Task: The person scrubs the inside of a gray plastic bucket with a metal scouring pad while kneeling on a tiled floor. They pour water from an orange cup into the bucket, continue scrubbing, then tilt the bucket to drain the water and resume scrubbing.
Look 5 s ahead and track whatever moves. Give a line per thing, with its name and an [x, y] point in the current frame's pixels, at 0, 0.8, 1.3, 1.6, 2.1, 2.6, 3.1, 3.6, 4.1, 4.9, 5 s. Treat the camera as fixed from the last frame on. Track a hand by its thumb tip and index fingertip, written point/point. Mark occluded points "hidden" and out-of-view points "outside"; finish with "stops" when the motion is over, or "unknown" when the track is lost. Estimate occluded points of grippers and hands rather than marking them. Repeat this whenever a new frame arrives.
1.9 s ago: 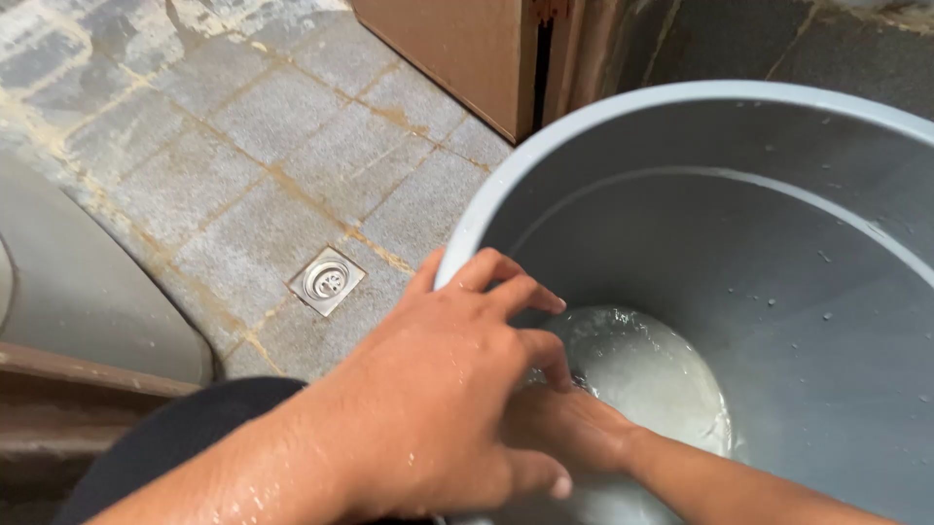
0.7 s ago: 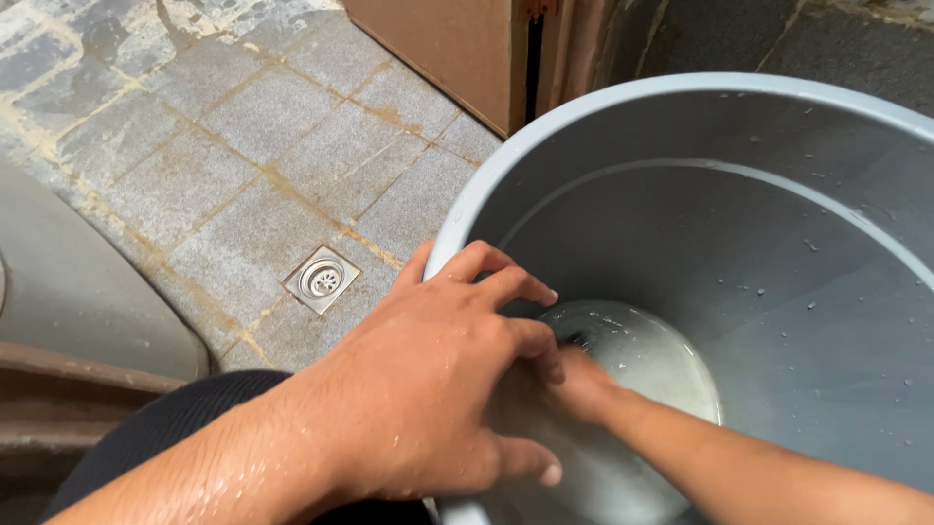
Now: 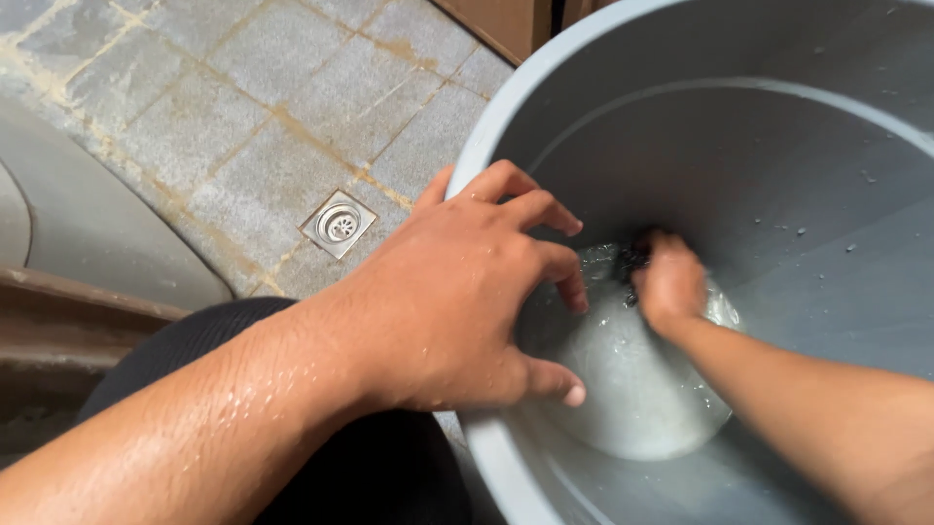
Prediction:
gray plastic bucket: [708, 255] [707, 241] [717, 241] [722, 247] [729, 254] [731, 249] [730, 250] [723, 251] stops
metal scouring pad: [632, 264] [631, 265] [631, 266] [616, 285] [590, 270] [594, 258] [593, 263] [591, 269] [593, 301] [608, 273] [609, 276]
right hand: [639, 279]/[640, 248] [549, 338]/[548, 329] [632, 279]/[637, 251] [564, 302]/[551, 288] [569, 292]/[567, 289] [596, 286]/[596, 257] [576, 290]/[573, 294] [599, 271]/[592, 271] [541, 347]/[529, 329] [615, 293]/[619, 253] [577, 285]/[568, 277]

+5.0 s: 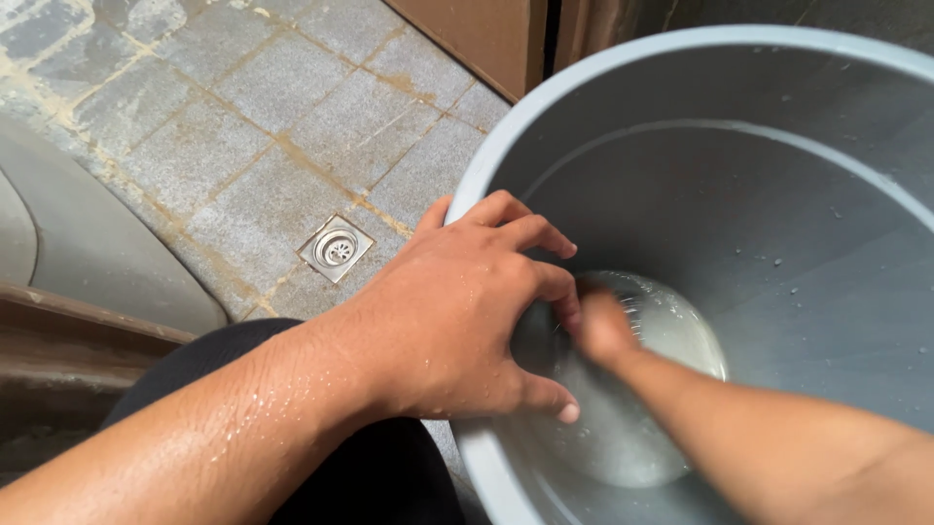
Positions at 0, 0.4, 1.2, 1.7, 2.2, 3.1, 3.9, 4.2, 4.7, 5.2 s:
metal scouring pad: [602, 297] [607, 313] [619, 310] [537, 350] [606, 340] [584, 356] [555, 343] [613, 317] [587, 343] [571, 345]
right hand: [571, 306]/[562, 297] [618, 325]/[607, 296] [618, 311]/[624, 280] [535, 363]/[541, 347] [608, 313]/[621, 308] [589, 325]/[605, 314] [562, 340]/[576, 323] [621, 299]/[633, 297] [587, 314]/[598, 308] [564, 327]/[588, 315]

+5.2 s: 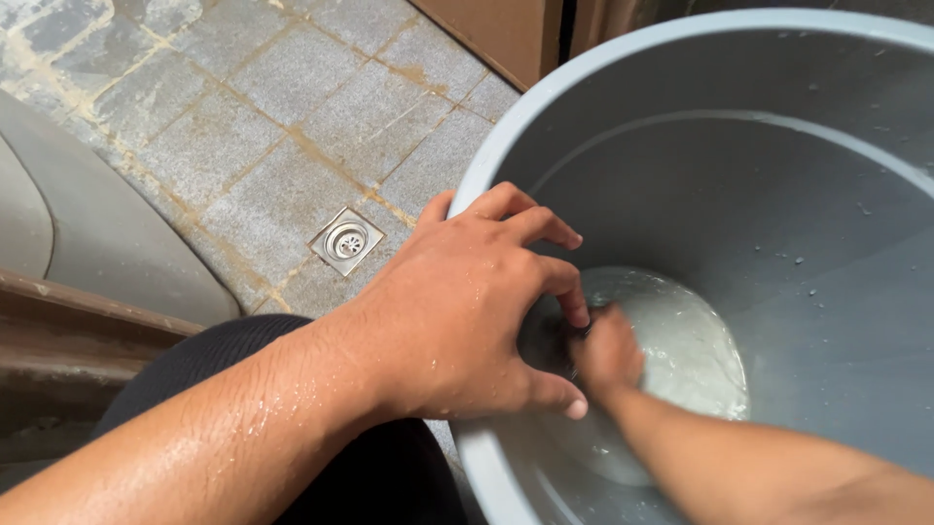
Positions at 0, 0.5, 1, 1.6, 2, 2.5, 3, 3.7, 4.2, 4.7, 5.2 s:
gray plastic bucket: [703, 268] [705, 270] [710, 308] [708, 321] [707, 306] [699, 305] [689, 308] [667, 306] [673, 296] [676, 312] [671, 306]
metal scouring pad: [575, 344] [633, 336] [636, 336] [631, 336] [636, 341] [572, 371] hidden hidden [567, 350] [607, 410] [557, 345]
left hand: [561, 414]/[554, 334] [555, 411]/[558, 329] [490, 234]/[460, 198] [553, 168]/[568, 153] [558, 187]/[582, 156] [558, 194]/[579, 152] [543, 199]/[572, 163] [544, 204]/[572, 168] [550, 202]/[569, 158] [537, 204]/[557, 165] [544, 201]/[566, 166]
right hand: [568, 325]/[592, 314] [625, 310]/[639, 305] [638, 309]/[658, 308] [628, 328]/[645, 320] [650, 324]/[659, 315] [564, 363]/[590, 355] [572, 406]/[567, 383] [556, 418]/[546, 389] [559, 347]/[564, 340] [584, 478]/[573, 457] [563, 353]/[553, 338]

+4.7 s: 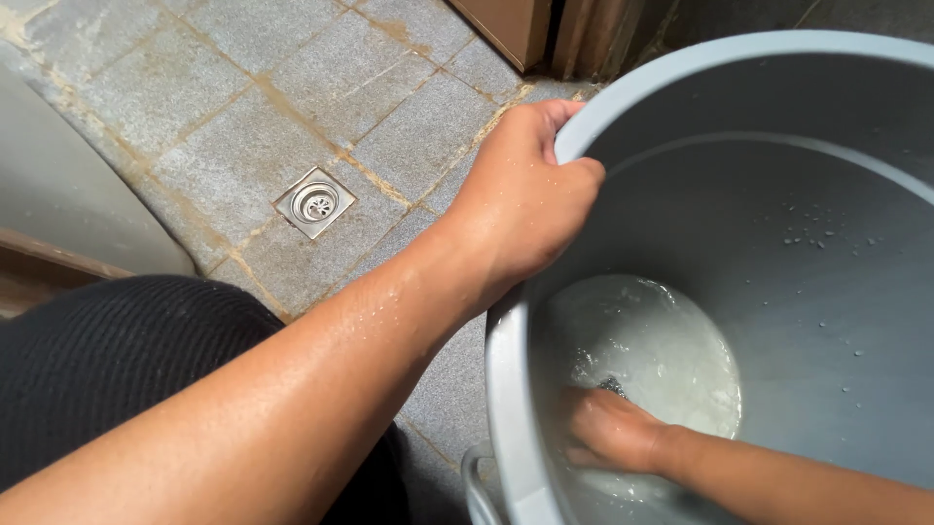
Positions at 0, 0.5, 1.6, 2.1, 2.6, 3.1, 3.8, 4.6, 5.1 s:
gray plastic bucket: [718, 289] [713, 282] [700, 282] [712, 287] [714, 281] [722, 285] [734, 295] [746, 274] [753, 307]
metal scouring pad: [604, 391] [557, 327] [606, 386] [558, 368] [551, 333] [563, 408] [550, 420] [570, 392] [551, 411]
left hand: [585, 175]/[604, 138] [593, 172]/[613, 139] [595, 172]/[616, 137] [595, 168]/[619, 134] [598, 158]/[620, 113] [591, 164]/[615, 124] [573, 168]/[595, 126] [598, 163]/[624, 125] [566, 156]/[593, 117]
right hand: [579, 454]/[569, 434] [562, 334]/[553, 320] [568, 429]/[571, 428] [561, 396]/[556, 378] [544, 328]/[544, 319] [527, 359]/[532, 363] [534, 346]/[521, 345] [546, 334]/[543, 334] [531, 381]/[515, 348]

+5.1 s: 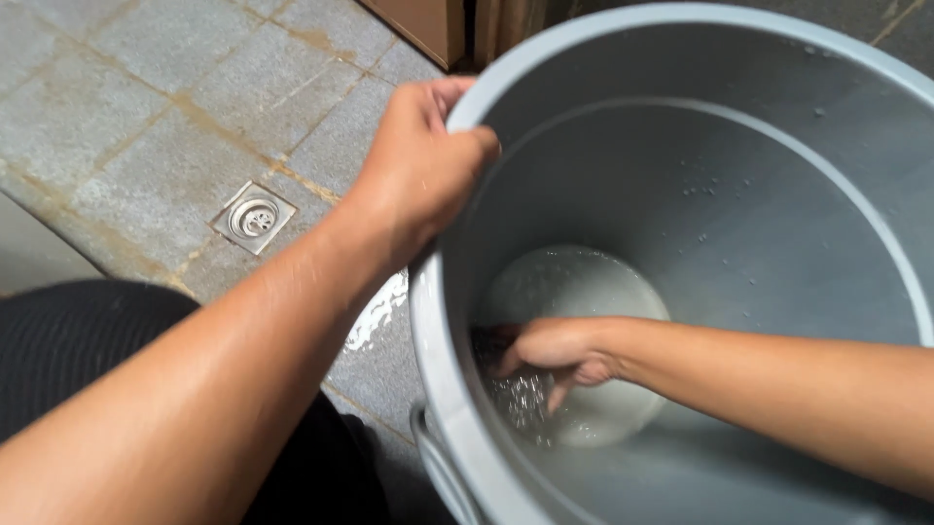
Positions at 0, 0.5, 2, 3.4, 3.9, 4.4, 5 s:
gray plastic bucket: [674, 265] [699, 254] [683, 241] [694, 234] [689, 235] [689, 248] [675, 256]
metal scouring pad: [518, 397] [574, 332] [539, 233] [559, 297] [550, 280] [561, 293] [610, 315]
left hand: [492, 146]/[514, 108] [476, 109]/[478, 74] [507, 123]/[505, 85] [504, 119]/[500, 77] [505, 115]/[501, 77] [509, 118]/[501, 74] [518, 113]/[510, 62]
right hand: [495, 369]/[480, 341] [544, 323]/[544, 297] [539, 216]/[531, 214] [532, 251]/[528, 245] [533, 256]/[524, 248] [539, 258]/[533, 248] [586, 314]/[595, 309]

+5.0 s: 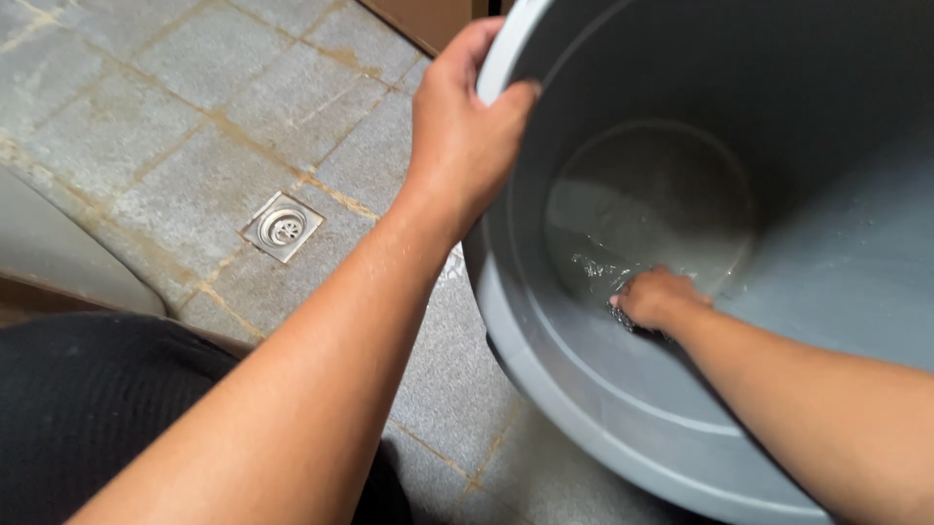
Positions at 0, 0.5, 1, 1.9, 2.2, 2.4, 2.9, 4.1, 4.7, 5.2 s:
gray plastic bucket: [708, 241] [711, 249] [691, 241] [648, 226] [652, 227] [653, 231] [656, 244] [654, 250] [654, 245] [650, 243]
metal scouring pad: [630, 309] [614, 291] [587, 347] [551, 338] [558, 336] [576, 310] [600, 295] hidden hidden hidden
left hand: [533, 86]/[525, 29] [545, 56]/[543, 69] [547, 53]/[536, 59] [542, 85]/[554, 60] [550, 79]/[564, 56] [555, 70]/[560, 71] [559, 70]/[564, 82] [561, 74]/[563, 92] [555, 78]/[561, 95] [559, 69]/[564, 89]
right hand: [605, 308]/[615, 303] [597, 283]/[598, 270] [582, 349]/[572, 327] [560, 341]/[548, 328] [557, 338]/[552, 319] [581, 322]/[574, 309] [596, 294]/[586, 284] [550, 363]/[542, 342] [551, 353]/[535, 322] [560, 351]/[554, 332]

